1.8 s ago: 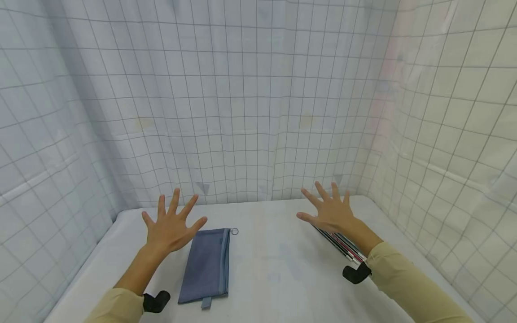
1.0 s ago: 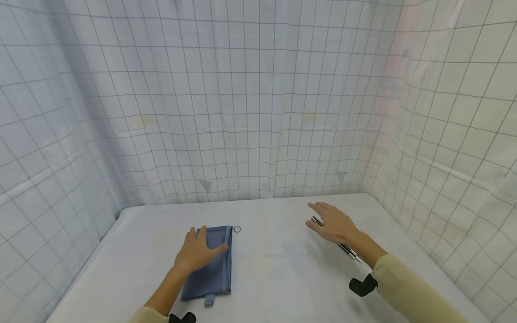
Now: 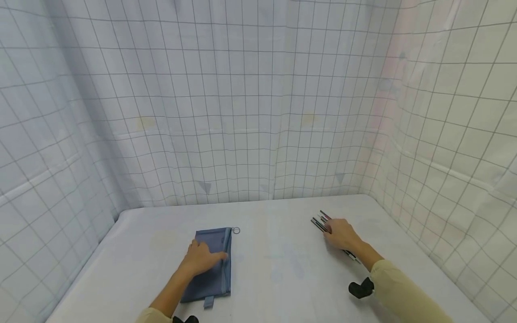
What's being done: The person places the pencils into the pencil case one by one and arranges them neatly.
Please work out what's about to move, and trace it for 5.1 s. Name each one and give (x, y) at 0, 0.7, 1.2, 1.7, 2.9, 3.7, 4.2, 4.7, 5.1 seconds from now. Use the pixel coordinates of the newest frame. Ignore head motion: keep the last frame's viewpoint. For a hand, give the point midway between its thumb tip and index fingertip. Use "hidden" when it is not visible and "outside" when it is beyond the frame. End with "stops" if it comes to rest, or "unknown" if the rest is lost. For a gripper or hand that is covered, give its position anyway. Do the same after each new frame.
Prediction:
dark pencil with white tip: hidden hidden hidden (328, 232) (301, 232) (270, 239) (251, 247) (238, 254) (231, 254)
right hand: (317, 234) (316, 234) (317, 233) (315, 226) (290, 222) (259, 229) (240, 236) (227, 243) (222, 242)

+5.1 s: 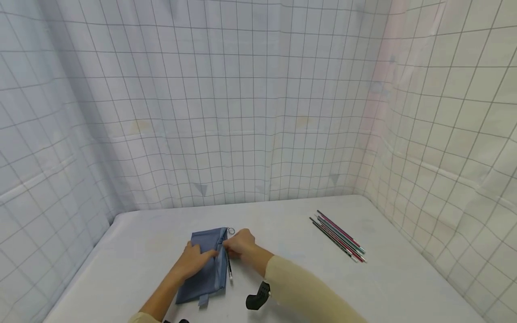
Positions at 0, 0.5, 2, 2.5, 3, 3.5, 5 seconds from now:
dark pencil with white tip: (228, 256) (220, 255) (210, 259) stops
right hand: (219, 244) (213, 243) (237, 229) (252, 224) (268, 220) (286, 217) (315, 232)

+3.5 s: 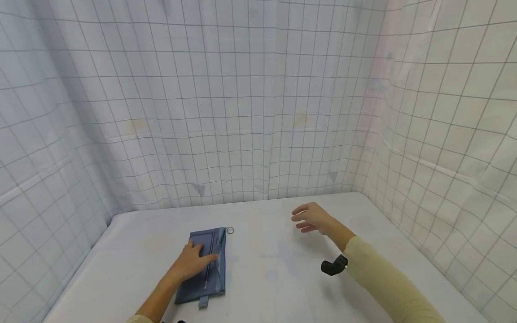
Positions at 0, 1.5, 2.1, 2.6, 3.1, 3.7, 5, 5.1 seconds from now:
dark pencil with white tip: hidden hidden hidden (332, 230) (324, 228) (314, 230) (268, 243) (265, 245)
right hand: (284, 216) (314, 231) (314, 233) (313, 225) (310, 219) (300, 220) (256, 231) (253, 232)

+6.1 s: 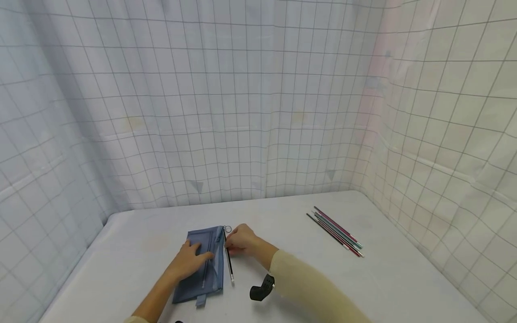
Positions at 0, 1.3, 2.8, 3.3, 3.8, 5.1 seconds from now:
dark pencil with white tip: (228, 255) (208, 255) stops
right hand: (217, 244) (210, 240) (243, 222) (261, 218) (283, 214) (314, 225)

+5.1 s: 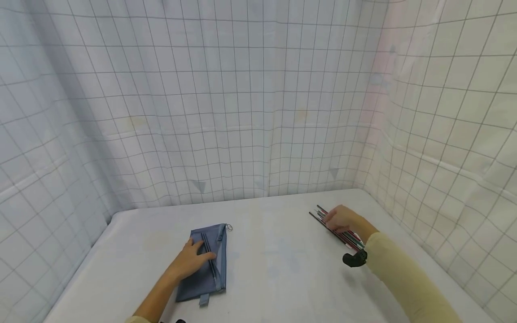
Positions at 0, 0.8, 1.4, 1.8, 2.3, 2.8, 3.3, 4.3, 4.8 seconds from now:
dark pencil with white tip: (330, 230) (329, 229) (326, 224) (321, 225) (314, 225) (309, 226) (301, 228) (279, 231) (260, 235)
right hand: (317, 224) (317, 226) (314, 220) (309, 219) (303, 220) (298, 221) (289, 222) (267, 226) (249, 230)

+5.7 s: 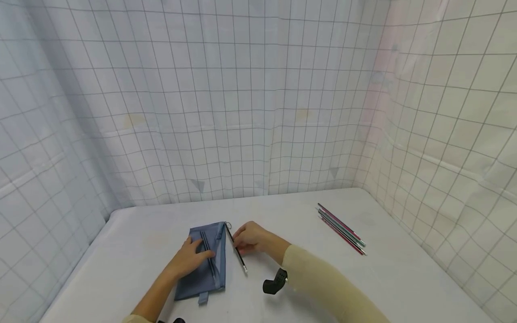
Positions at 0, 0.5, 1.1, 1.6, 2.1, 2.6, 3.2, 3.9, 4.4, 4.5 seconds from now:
dark pencil with white tip: (236, 248) (230, 252) (223, 253) (218, 257) (209, 257) stops
right hand: (225, 243) (218, 245) (210, 247) (209, 249) (209, 247) (213, 243) (221, 238) (238, 232) (252, 228) (255, 227)

